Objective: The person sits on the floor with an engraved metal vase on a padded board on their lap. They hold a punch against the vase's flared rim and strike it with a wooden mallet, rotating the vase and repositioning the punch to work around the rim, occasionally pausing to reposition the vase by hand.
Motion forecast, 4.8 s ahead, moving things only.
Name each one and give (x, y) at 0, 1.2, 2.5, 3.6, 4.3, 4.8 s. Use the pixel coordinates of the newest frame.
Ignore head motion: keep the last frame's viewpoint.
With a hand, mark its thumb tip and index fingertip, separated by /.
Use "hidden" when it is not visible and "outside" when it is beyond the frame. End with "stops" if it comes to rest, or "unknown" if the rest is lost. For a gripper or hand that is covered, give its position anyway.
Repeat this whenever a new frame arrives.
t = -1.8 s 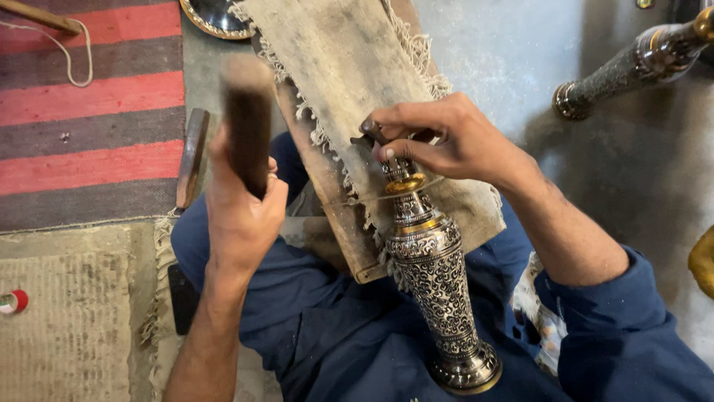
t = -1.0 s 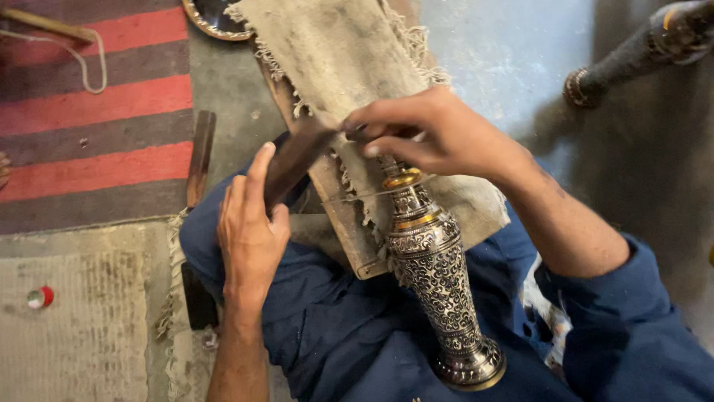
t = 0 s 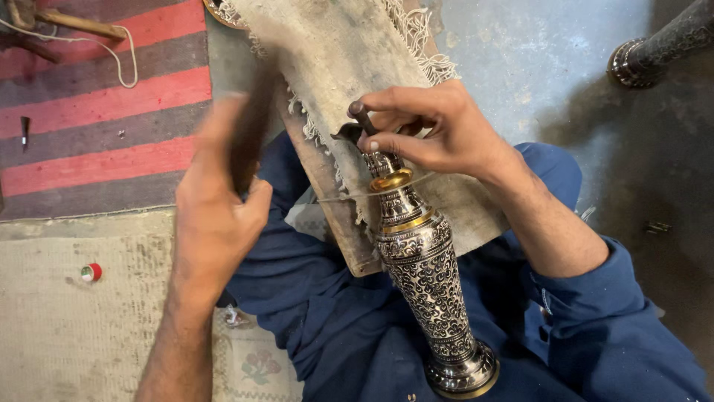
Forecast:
wooden mallet stick: (248, 140) (270, 136) (264, 156) (296, 230) (288, 196) (289, 169)
small metal punch: (366, 122) (373, 131) (361, 132) (431, 127) (372, 123) (373, 120)
left hand: (256, 177)/(221, 106) (251, 170)/(245, 95) (248, 194)/(241, 133) (411, 110)/(405, 108) (331, 221)/(310, 189) (316, 190)/(285, 138)
right hand: (372, 146)/(360, 107) (380, 147)/(364, 117) (379, 147)/(360, 113) (445, 139)/(431, 105) (386, 143)/(365, 110) (387, 143)/(366, 106)

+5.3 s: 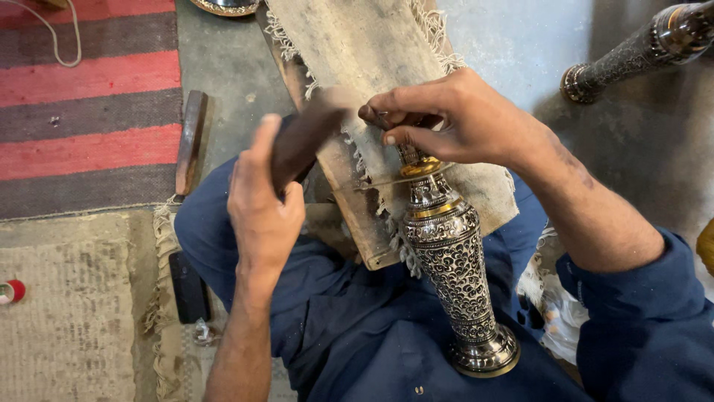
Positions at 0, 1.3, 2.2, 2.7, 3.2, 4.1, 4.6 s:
wooden mallet stick: (288, 154) (266, 152) (258, 169) (313, 237) (344, 299) (344, 299) (342, 281)
small metal punch: (375, 118) (379, 123) (370, 121) (493, 120) (509, 191) (521, 173) (530, 161)
engraved metal vase with flared rim: (448, 246) (448, 246) (448, 246) (448, 246) (448, 246) (469, 247) (470, 258)
left hand: (293, 181)/(264, 121) (290, 181)/(278, 119) (298, 184)/(262, 136) (335, 263)/(322, 234) (352, 189)/(334, 150) (450, 94)/(441, 89) (352, 297)/(340, 268)
right hand: (392, 140)/(371, 106) (396, 143)/(373, 113) (387, 139)/(367, 107) (488, 130)/(494, 95) (507, 194)/(503, 194) (506, 232)/(500, 235) (523, 183)/(519, 154)

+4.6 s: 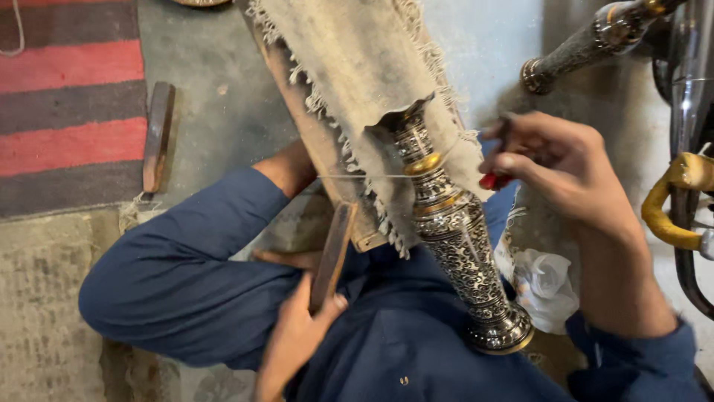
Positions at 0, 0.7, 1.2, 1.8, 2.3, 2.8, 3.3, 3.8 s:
wooden mallet stick: (328, 274) (321, 205) (342, 209) (335, 195) (332, 194) (340, 195) (320, 194) (333, 190)
small metal punch: (501, 143) (412, 152) (408, 158) (405, 157) (404, 160) (406, 161) (406, 161) (408, 154)
left hand: (338, 290)/(323, 263) (361, 238)/(340, 201) (358, 242)/(340, 202) (345, 222)/(324, 170) stops
right hand: (496, 164)/(490, 138) (425, 175)/(410, 138) (426, 176)/(406, 143) (421, 176)/(401, 143) (421, 178)/(399, 148) (423, 179)/(402, 149) (422, 177)/(400, 147) (419, 174)/(405, 141)

